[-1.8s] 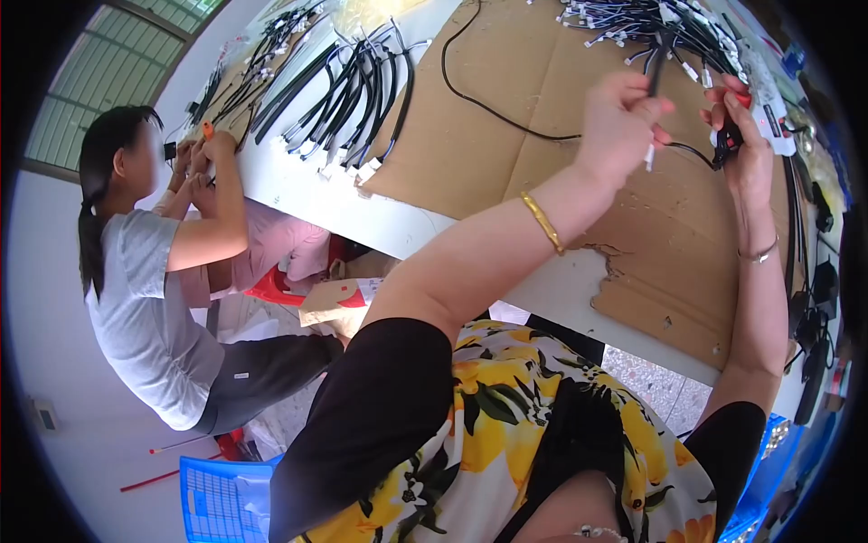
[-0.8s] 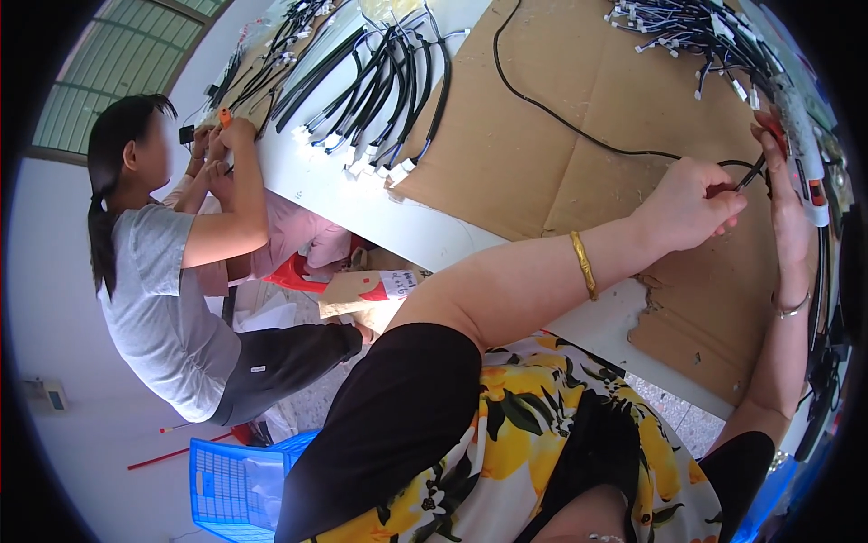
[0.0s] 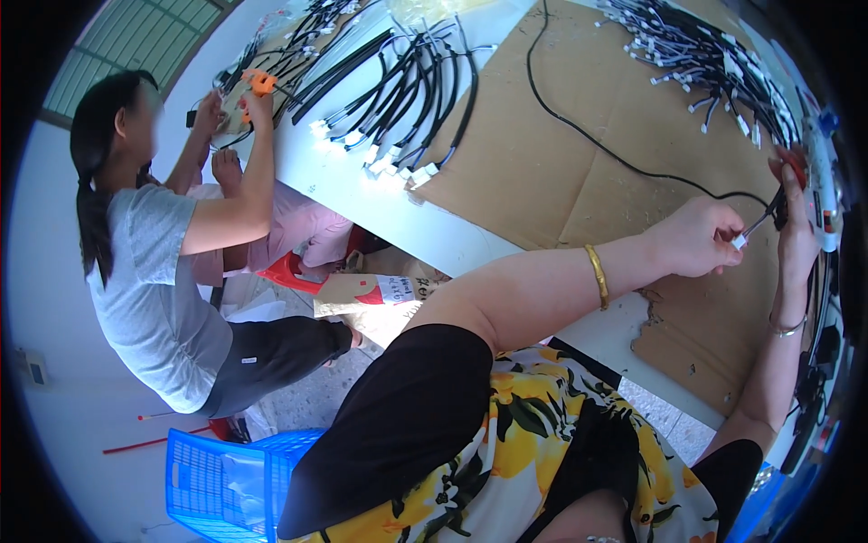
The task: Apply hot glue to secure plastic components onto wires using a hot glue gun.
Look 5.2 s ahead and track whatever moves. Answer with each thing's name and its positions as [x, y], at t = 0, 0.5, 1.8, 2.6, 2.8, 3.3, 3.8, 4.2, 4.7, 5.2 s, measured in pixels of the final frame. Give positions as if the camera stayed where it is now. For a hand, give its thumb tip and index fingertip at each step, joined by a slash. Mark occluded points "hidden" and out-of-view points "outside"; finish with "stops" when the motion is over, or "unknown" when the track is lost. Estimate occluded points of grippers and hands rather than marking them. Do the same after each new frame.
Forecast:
white hot glue gun: [818, 187] [802, 171] [773, 226] [740, 215] [745, 217] [743, 219] [728, 213] [730, 212] [720, 208] [720, 206]
black sleeved cable with white connector: [773, 208] [761, 186] [758, 105] [732, 152] [747, 170] [775, 159] [714, 98] [721, 107] [724, 121] [726, 126]
left hand: [737, 257]/[739, 249] [741, 226]/[737, 215] [686, 161]/[693, 140] [655, 135]/[660, 129] [648, 144]/[648, 135] [653, 143]/[663, 140] [658, 147]/[663, 135] [655, 148]/[660, 133] stops
right hand: [791, 168]/[791, 143] [774, 158]/[777, 133] [740, 222]/[746, 185] [706, 229]/[713, 197] [711, 228]/[717, 196] [709, 232]/[715, 200] [697, 233]/[702, 203] [700, 229]/[704, 205] [693, 225]/[697, 213] [694, 222]/[697, 213]

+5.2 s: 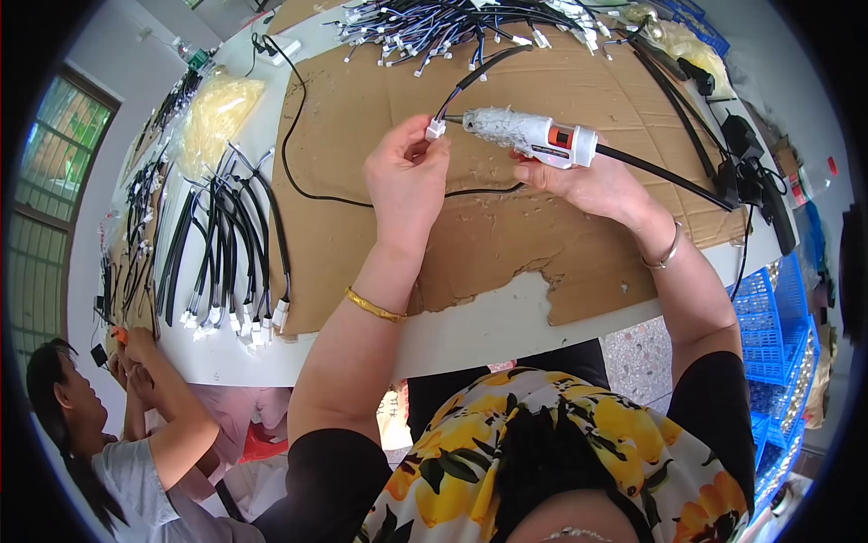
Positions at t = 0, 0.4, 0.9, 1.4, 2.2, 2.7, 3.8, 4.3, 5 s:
black sleeved cable with white connector: [491, 61] [498, 71] [495, 68] [485, 56] [495, 62] [499, 77] [502, 81] [503, 83] [505, 92]

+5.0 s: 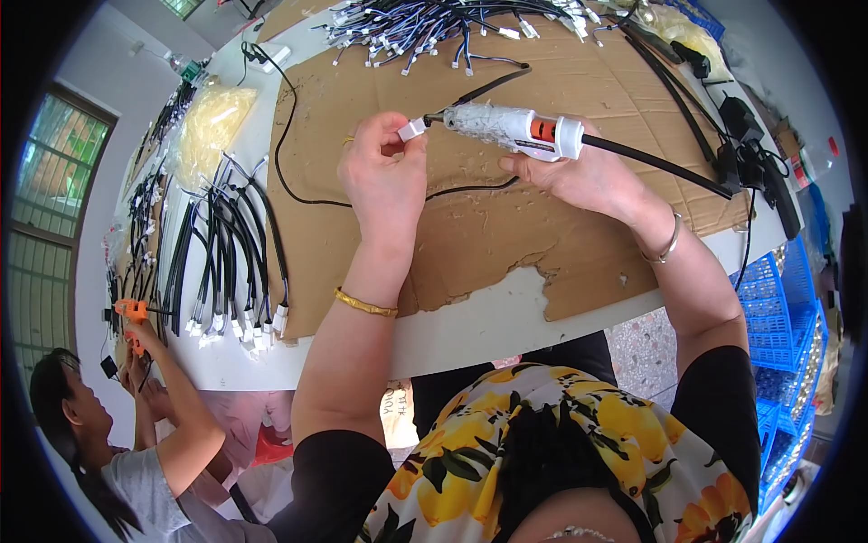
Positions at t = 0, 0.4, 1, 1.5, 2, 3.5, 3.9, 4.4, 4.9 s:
white hot glue gun: [517, 130] [515, 133] [514, 133] [512, 133] [517, 128] [517, 124] [522, 121] [524, 109] [528, 118]
black sleeved cable with white connector: [491, 86] [491, 87] [497, 85] [510, 89] [497, 81] [496, 66] [530, 77] [535, 79] [525, 92]
left hand: [417, 137]/[404, 126] [416, 138]/[403, 129] [406, 138]/[400, 128] [402, 137]/[400, 126] [400, 138]/[394, 127] [423, 136]/[419, 126] [418, 132]/[421, 117] [416, 133]/[428, 121] [414, 137]/[428, 127]
right hand: [507, 165]/[511, 150] [512, 165]/[513, 156] [512, 164]/[515, 151] [516, 165]/[518, 150] [518, 161]/[521, 148] [519, 157]/[522, 144] [516, 158]/[523, 142] [516, 151]/[522, 136] [519, 154]/[522, 135]

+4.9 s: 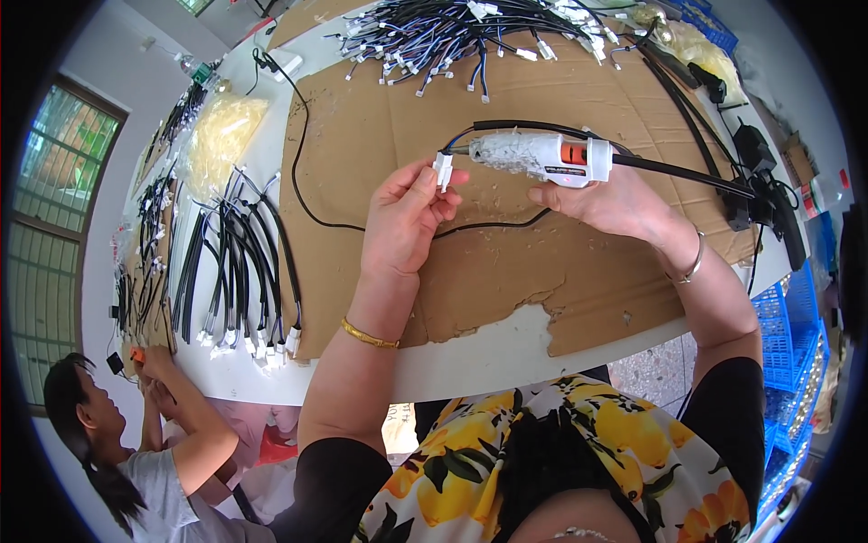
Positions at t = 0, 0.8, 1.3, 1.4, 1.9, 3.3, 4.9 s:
left hand: [429, 168]/[444, 157] [427, 173]/[437, 159] [426, 174]/[435, 156] [427, 174]/[436, 157] [426, 175]/[432, 156] [423, 177]/[430, 162] [429, 178]/[413, 158]

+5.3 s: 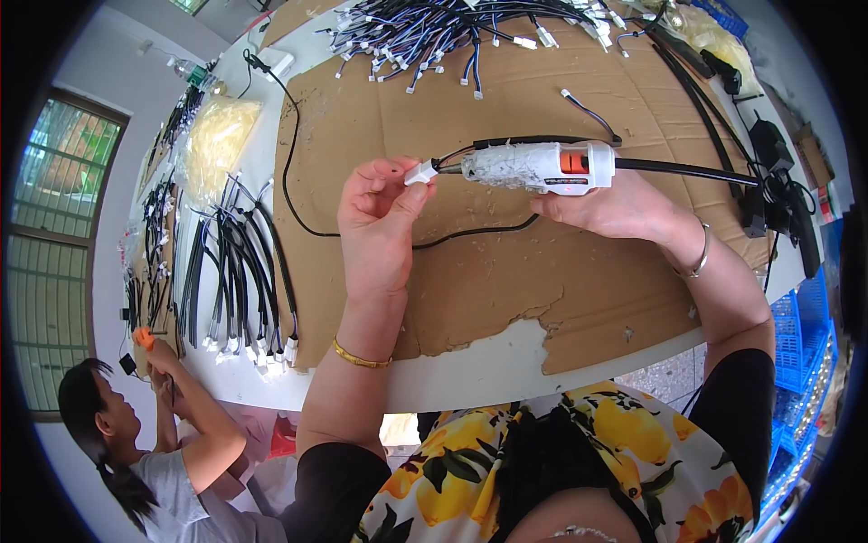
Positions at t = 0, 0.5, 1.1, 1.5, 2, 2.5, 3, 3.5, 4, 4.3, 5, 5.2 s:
black sleeved cable with white connector: [540, 138] [542, 134] [544, 134] [546, 129] [547, 124] [549, 123] [544, 123] [544, 125] [540, 134] [534, 130] stops
left hand: [419, 188]/[401, 168] [422, 188]/[406, 175] [421, 189]/[416, 180] unknown
right hand: [539, 206]/[531, 184] [540, 197]/[535, 179] [543, 198]/[535, 179] [542, 200]/[534, 183] [543, 200]/[539, 185] [543, 202]/[537, 191] [546, 198]/[544, 186] [546, 196]/[551, 188] [545, 194]/[557, 184] [547, 197]/[563, 188] [545, 200]/[553, 188] [546, 194]/[551, 181]

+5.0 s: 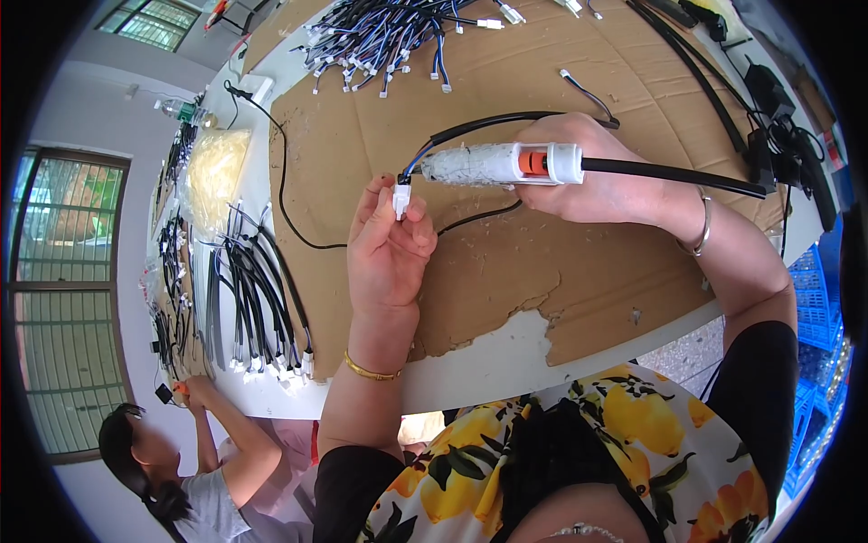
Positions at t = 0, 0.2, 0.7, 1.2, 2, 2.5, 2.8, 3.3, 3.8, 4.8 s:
white hot glue gun: [506, 164] [507, 159] [547, 134] [548, 119] [546, 124] [546, 126] [529, 127] [595, 20] [588, 18] [587, 38]
black sleeved cable with white connector: [509, 117] [506, 114] [386, 84] [340, 153] [287, 259] [289, 284] stops
left hand: [379, 194]/[388, 177] [370, 190]/[374, 173] [242, 179]/[235, 169] [162, 257]/[163, 257] [313, 357]/[297, 353] [310, 348]/[302, 346] [421, 262]/[421, 254] [369, 81]/[364, 80] [452, 28]/[443, 21] [498, 41]/[500, 28]
right hand: [527, 187]/[534, 172] [527, 180]/[531, 165] [546, 203]/[533, 175] [541, 179]/[544, 166] [547, 185]/[546, 165] [547, 184]/[548, 167] [525, 184]/[518, 169] [571, 46]/[555, 54] [582, 38]/[564, 44] [605, 36]/[591, 46]

